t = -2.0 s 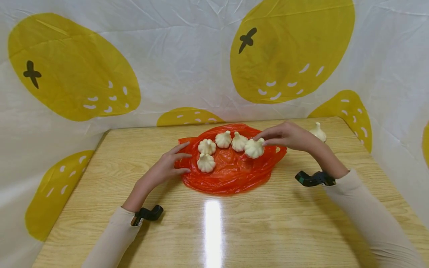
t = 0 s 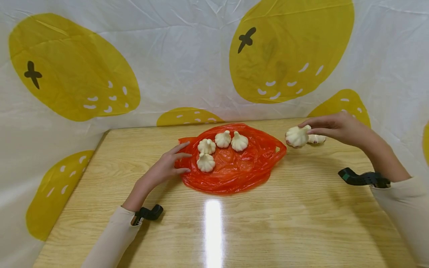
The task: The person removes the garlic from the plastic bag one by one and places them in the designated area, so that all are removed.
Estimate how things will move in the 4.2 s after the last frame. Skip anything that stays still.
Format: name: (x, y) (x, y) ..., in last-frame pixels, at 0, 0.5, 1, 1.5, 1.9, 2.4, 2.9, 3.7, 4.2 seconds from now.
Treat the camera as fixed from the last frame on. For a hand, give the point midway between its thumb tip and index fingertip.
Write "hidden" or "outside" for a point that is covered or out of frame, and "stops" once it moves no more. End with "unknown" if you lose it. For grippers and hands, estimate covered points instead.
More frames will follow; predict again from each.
white garlic bulb: (297, 136) (305, 133) (313, 131) (320, 127) (331, 124) (341, 126) (340, 130) (336, 134) (335, 136)
right hand: (312, 130) (321, 126) (329, 124) (338, 120) (347, 116) (353, 117) (353, 121) (347, 126) (346, 127)

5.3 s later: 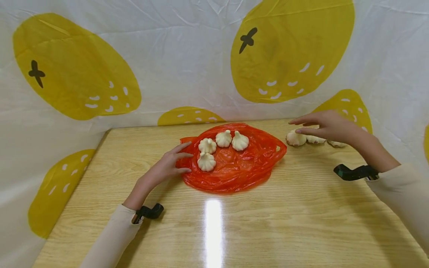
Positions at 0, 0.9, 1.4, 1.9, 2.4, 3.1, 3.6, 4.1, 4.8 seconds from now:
white garlic bulb: (240, 142) (240, 142) (240, 142) (241, 144) (242, 145) (243, 144) (244, 143) (247, 144) (252, 149)
right hand: (300, 128) (252, 137) (242, 137) (241, 140) (241, 141) (243, 141) (244, 139) (248, 140) (254, 145)

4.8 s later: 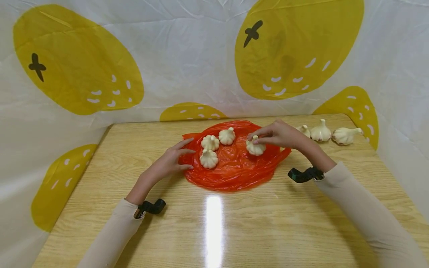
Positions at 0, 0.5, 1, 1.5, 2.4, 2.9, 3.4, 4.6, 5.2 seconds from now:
white garlic bulb: (255, 147) (261, 147) (265, 147) (271, 147) (286, 146) (295, 144) (304, 144) (308, 147) (307, 150)
right hand: (258, 142) (263, 143) (268, 144) (273, 144) (289, 141) (300, 140) (310, 140) (314, 141) (312, 144)

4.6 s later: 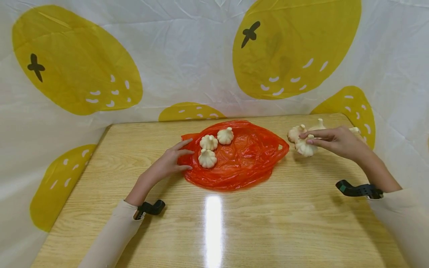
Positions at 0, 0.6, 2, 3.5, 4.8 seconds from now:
white garlic bulb: (306, 147) (305, 150) (303, 152) (300, 154) (300, 154)
right hand: (312, 141) (309, 144) (308, 146) (251, 134) (230, 134)

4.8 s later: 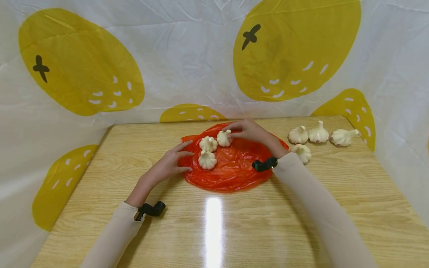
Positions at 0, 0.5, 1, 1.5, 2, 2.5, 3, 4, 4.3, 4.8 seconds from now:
white garlic bulb: (225, 138) (225, 141) (234, 139) (237, 141) (240, 144) (246, 142) (251, 141) (273, 138) (282, 138) (293, 138)
right hand: (230, 135) (231, 136) (235, 133) (237, 137) (241, 141) (247, 139) (254, 137) (278, 132) (287, 132) (298, 131)

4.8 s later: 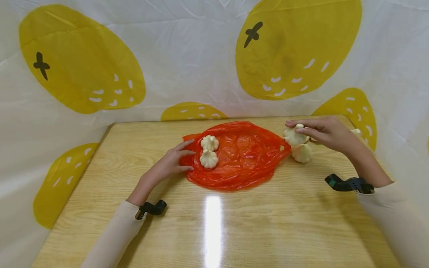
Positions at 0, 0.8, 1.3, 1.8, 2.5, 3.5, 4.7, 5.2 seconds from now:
white garlic bulb: (295, 136) (316, 139) (323, 140) (325, 144) (329, 147) (323, 151) stops
right hand: (300, 130) (321, 134) (328, 134) (331, 138) (338, 140) (334, 144) (297, 145) (268, 147)

